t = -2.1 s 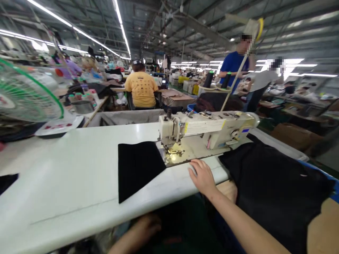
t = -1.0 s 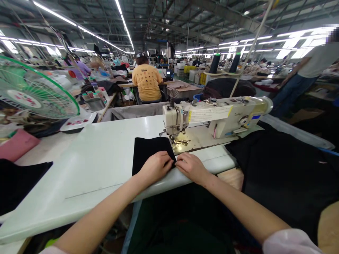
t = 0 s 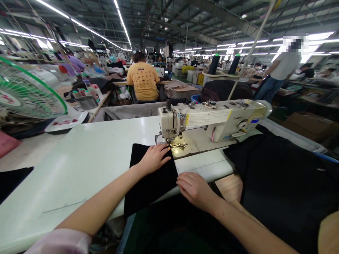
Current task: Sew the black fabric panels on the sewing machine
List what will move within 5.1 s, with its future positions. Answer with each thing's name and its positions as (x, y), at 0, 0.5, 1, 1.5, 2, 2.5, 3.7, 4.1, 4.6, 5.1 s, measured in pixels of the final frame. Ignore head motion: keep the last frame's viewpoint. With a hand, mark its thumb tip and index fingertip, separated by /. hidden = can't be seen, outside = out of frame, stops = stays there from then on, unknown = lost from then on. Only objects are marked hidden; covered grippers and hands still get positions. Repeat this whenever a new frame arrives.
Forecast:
black fabric panel: (150, 179) (151, 164) (150, 153) (147, 137) (138, 143) (141, 160) (141, 113) hidden hidden hidden
black fabric panel: (281, 180) (281, 180) (281, 180) (281, 180) (281, 180) (281, 180) (281, 180) (285, 169) (285, 169) (302, 173)
left hand: (169, 158)/(170, 150) (172, 178)/(174, 173) (170, 176)/(172, 168) (166, 153)/(168, 148) (163, 159)/(163, 147) (154, 141)/(157, 138) (152, 149)/(155, 143) (182, 171)/(186, 166) (206, 188)/(218, 183) (237, 195)/(261, 179)
right hand: (180, 185)/(176, 187) (181, 188)/(175, 186) (176, 171)/(171, 168) (172, 154)/(169, 152) (182, 174)/(176, 170) (164, 165)/(161, 159) (232, 183)/(244, 178) (257, 185)/(259, 191) (265, 189)/(258, 186) (273, 190)/(262, 189)

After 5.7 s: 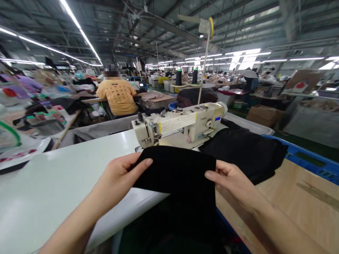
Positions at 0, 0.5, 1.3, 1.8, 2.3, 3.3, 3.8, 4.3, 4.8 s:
black fabric panel: (177, 176) (132, 136) (147, 196) (149, 193) (147, 187) (145, 186) (144, 186) (139, 189) (123, 208)
right hand: (203, 171)/(206, 174) (185, 123)/(181, 120) (165, 168)/(166, 170) (167, 167)/(169, 163) (173, 161)/(173, 160) (172, 160)/(174, 157) (170, 159)/(174, 158) (171, 164)/(174, 157) (158, 202)/(156, 203)

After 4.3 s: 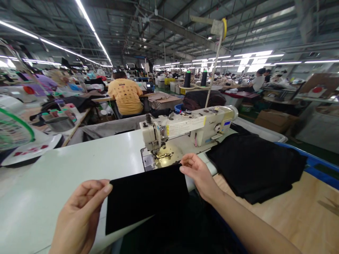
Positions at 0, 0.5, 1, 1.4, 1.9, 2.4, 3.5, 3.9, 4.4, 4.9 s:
black fabric panel: (147, 196) (133, 211) (138, 195) (141, 195) (138, 183) (135, 162) (121, 155) (120, 155) (114, 138) (114, 138)
black fabric panel: (256, 166) (256, 166) (256, 166) (256, 166) (256, 166) (256, 166) (256, 166) (253, 162) (254, 157) (255, 160)
left hand: (111, 187)/(96, 189) (146, 165)/(143, 163) (151, 161)/(149, 159) (152, 158)/(151, 155) (161, 207)/(168, 199) (155, 176)/(159, 172) (142, 166)/(143, 157) (138, 165)/(141, 160) (140, 164)/(138, 158) (161, 186)/(163, 172)
right hand: (180, 170)/(183, 162) (164, 209)/(162, 210) (171, 200)/(167, 205) (171, 198)/(165, 202) (173, 199)/(163, 197) (163, 172)/(157, 171) (234, 170)/(236, 173) (234, 169)/(236, 172) (238, 169)/(237, 171) (253, 154)/(254, 155)

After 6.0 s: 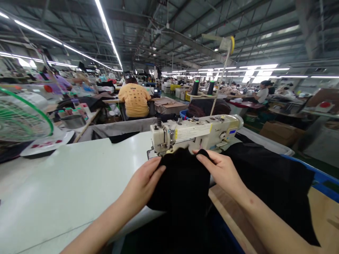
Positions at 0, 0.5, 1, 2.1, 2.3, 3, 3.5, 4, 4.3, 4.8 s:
black fabric panel: (181, 185) (146, 151) (161, 211) (162, 192) (154, 191) (157, 188) (160, 184) (167, 183) (149, 186) (145, 208)
right hand: (197, 155)/(194, 160) (209, 141)/(203, 135) (194, 211)/(200, 223) (184, 175)/(185, 171) (183, 169)/(184, 168) (190, 167)/(191, 164) (190, 166)/(190, 164) (190, 164)/(193, 165) (185, 180)/(188, 173) (178, 204)/(174, 207)

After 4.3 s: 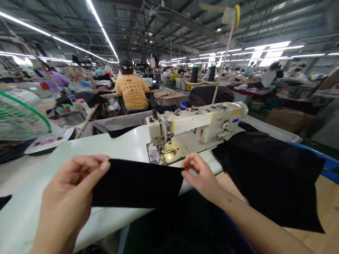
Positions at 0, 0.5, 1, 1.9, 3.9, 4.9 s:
black fabric panel: (140, 183) (147, 201) (148, 185) (144, 173) (125, 144) (125, 144)
black fabric panel: hidden hidden hidden hidden (272, 163) (263, 168)
left hand: (113, 159)/(101, 165) (156, 159)/(154, 158) (158, 153)/(158, 151) (162, 197)/(172, 189) (162, 181)/(165, 180) (179, 200)/(183, 190)
right hand: (183, 174)/(186, 167) (178, 195)/(174, 199) (178, 190)/(173, 193) (178, 189)/(169, 188) (242, 172)/(242, 175) (260, 160)/(253, 165)

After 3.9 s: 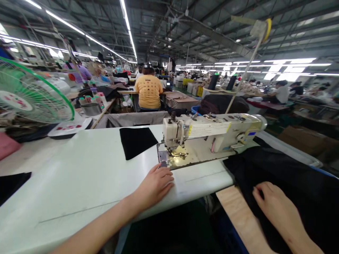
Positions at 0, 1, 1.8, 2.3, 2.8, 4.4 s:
black fabric panel: (291, 183) (280, 187) (230, 222) (185, 187) (189, 231) (162, 199)
black fabric panel: hidden hidden (274, 194) (309, 192) (296, 189) (296, 189)
left hand: (170, 183)/(174, 183) (189, 206)/(193, 196) (225, 180)/(223, 191) (183, 151)/(185, 158) (201, 165)/(205, 166) (132, 218)/(133, 223)
right hand: (255, 188)/(254, 191) (278, 179)/(269, 182) (226, 188)/(229, 195) outside (197, 211)/(184, 184) (198, 205)/(203, 218)

